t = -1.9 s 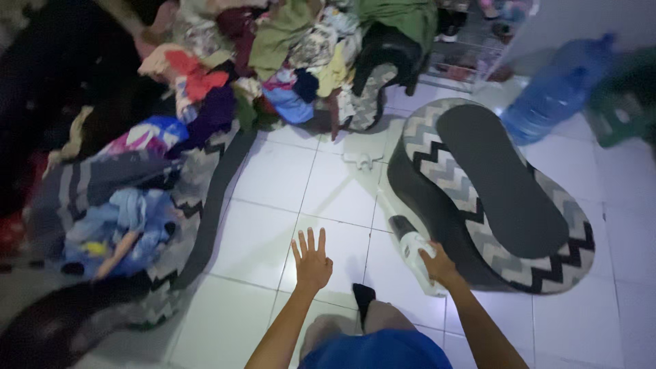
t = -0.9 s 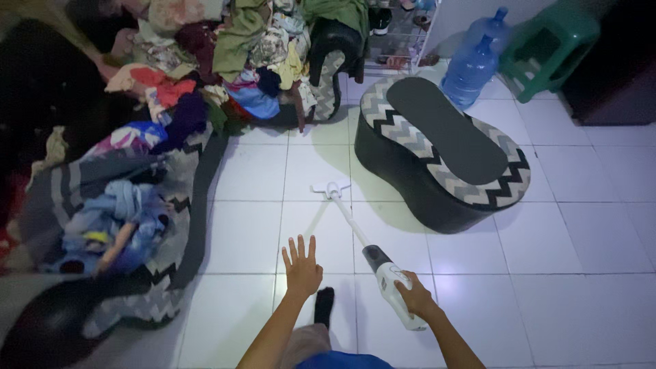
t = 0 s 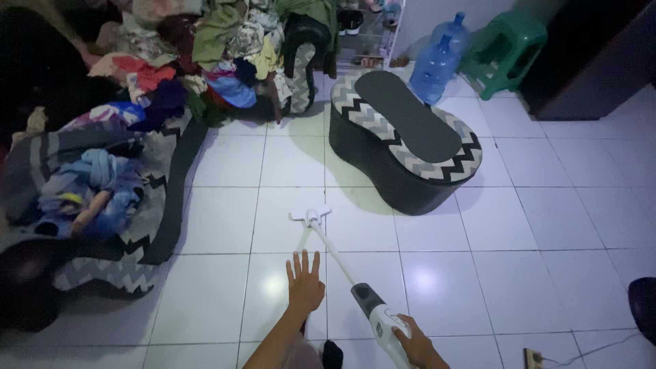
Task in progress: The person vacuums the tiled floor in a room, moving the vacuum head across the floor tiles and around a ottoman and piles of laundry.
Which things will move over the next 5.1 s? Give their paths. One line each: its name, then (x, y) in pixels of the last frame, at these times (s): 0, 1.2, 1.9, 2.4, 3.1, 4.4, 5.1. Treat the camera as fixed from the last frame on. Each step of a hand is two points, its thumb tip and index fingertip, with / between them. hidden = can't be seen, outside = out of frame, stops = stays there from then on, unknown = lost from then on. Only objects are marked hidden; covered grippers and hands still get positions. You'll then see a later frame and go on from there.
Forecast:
white stick vacuum cleaner: (365, 296) (323, 215) (312, 179) (315, 153) (317, 151) (248, 94) (298, 147)
left hand: (318, 284)/(314, 252) (254, 207)/(240, 186) (235, 187)/(216, 173) (255, 161)/(236, 149) (280, 129)/(268, 114) (206, 112)/(187, 102) (252, 135)/(233, 123)
right hand: (392, 325)/(396, 312) (340, 234)/(347, 229) (328, 191)/(333, 184) (330, 161)/(335, 152) (337, 165)/(342, 160) (263, 101)/(270, 99) (323, 151)/(323, 147)

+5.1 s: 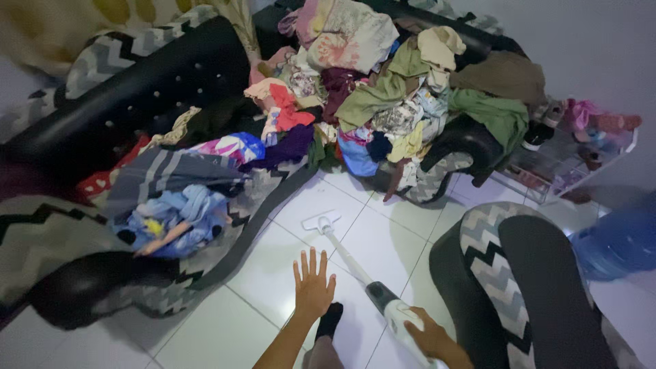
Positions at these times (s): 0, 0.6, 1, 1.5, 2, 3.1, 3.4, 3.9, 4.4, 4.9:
white stick vacuum cleaner: (379, 293) (380, 347) (339, 307) (300, 286) (316, 309) outside outside outside (381, 356) outside
left hand: (334, 276)/(322, 252) (321, 330)/(307, 302) (286, 309)/(273, 283) (235, 284)/(224, 255) (240, 298)/(231, 268) outside outside outside (276, 332)/(277, 301) (279, 334)/(284, 304)
right hand: (405, 323)/(409, 310) outside/(409, 358) (359, 338)/(369, 322) (307, 308)/(323, 294) (325, 330)/(338, 315) outside outside outside outside outside

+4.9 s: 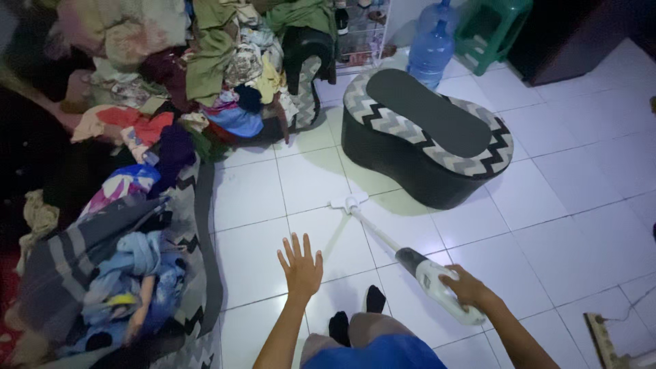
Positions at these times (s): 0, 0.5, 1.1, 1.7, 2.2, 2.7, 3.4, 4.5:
white stick vacuum cleaner: (409, 259) (401, 262) (390, 228) (382, 177) (372, 142) (356, 113) (376, 154) (334, 144)
left hand: (319, 254)/(304, 235) (320, 257)/(307, 236) (319, 246)/(304, 227) (338, 186)/(323, 171) (334, 152)/(322, 137) (314, 124)/(303, 112) (325, 140)/(312, 128) (301, 153)/(285, 144)
right hand: (441, 277)/(445, 269) (429, 284)/(435, 275) (408, 242)/(415, 233) (395, 189)/(402, 181) (383, 157)/(391, 152) (368, 124)/(376, 122) (400, 169)/(406, 165) (361, 151)/(358, 141)

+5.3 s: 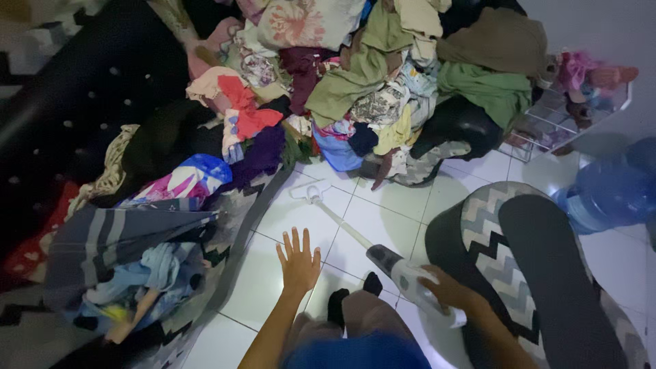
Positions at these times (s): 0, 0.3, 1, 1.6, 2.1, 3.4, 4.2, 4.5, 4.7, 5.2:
white stick vacuum cleaner: (382, 257) (361, 235) (393, 264) (451, 333) (373, 270) (450, 360) (356, 325) (378, 348) outside outside
left hand: (318, 251)/(304, 230) (317, 257)/(300, 238) (331, 298)/(309, 283) outside/(365, 355) (346, 360)/(320, 348) outside outside outside outside outside
right hand: (417, 277)/(418, 266) (393, 256)/(396, 244) (430, 281)/(427, 266) (502, 350)/(490, 328) (409, 280)/(406, 263) outside/(487, 346) (388, 331)/(377, 306) (416, 354)/(403, 329) outside outside

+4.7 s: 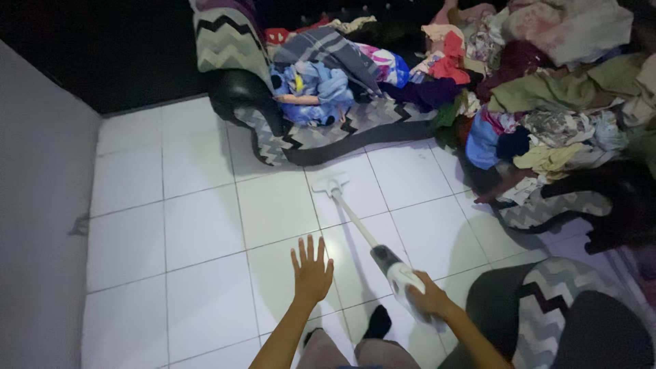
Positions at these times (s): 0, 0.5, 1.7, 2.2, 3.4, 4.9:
white stick vacuum cleaner: (384, 257) (347, 306) (305, 248) (294, 202) (232, 159) (198, 104)
left hand: (331, 261)/(320, 238) (279, 267)/(268, 243) (226, 276)/(208, 258) (228, 223)/(211, 208) (164, 180)/(149, 167) (122, 120)/(115, 111)
right hand: (408, 286)/(411, 271) (374, 333)/(378, 316) (331, 268)/(339, 255) (315, 220)/(324, 210) (241, 174)/(255, 167) (200, 114)/(216, 109)

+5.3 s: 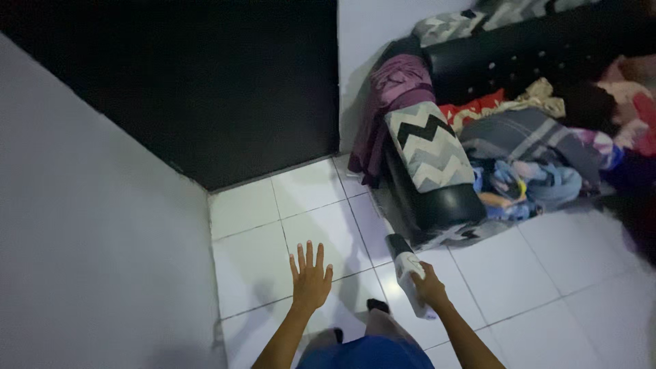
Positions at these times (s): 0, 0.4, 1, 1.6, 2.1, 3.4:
white stick vacuum cleaner: (398, 245) (385, 303) (374, 298) (382, 249) (390, 223) (396, 328)
left hand: (330, 267)/(319, 245) (311, 298)/(304, 273) (302, 286)/(295, 262) (294, 268)/(285, 247) (319, 269)/(306, 251) (320, 339)/(314, 310)
right hand: (409, 269)/(420, 257) (399, 335)/(413, 320) (382, 329)/(397, 314) (390, 276)/(404, 266) (396, 245)/(407, 230) (413, 367)/(426, 352)

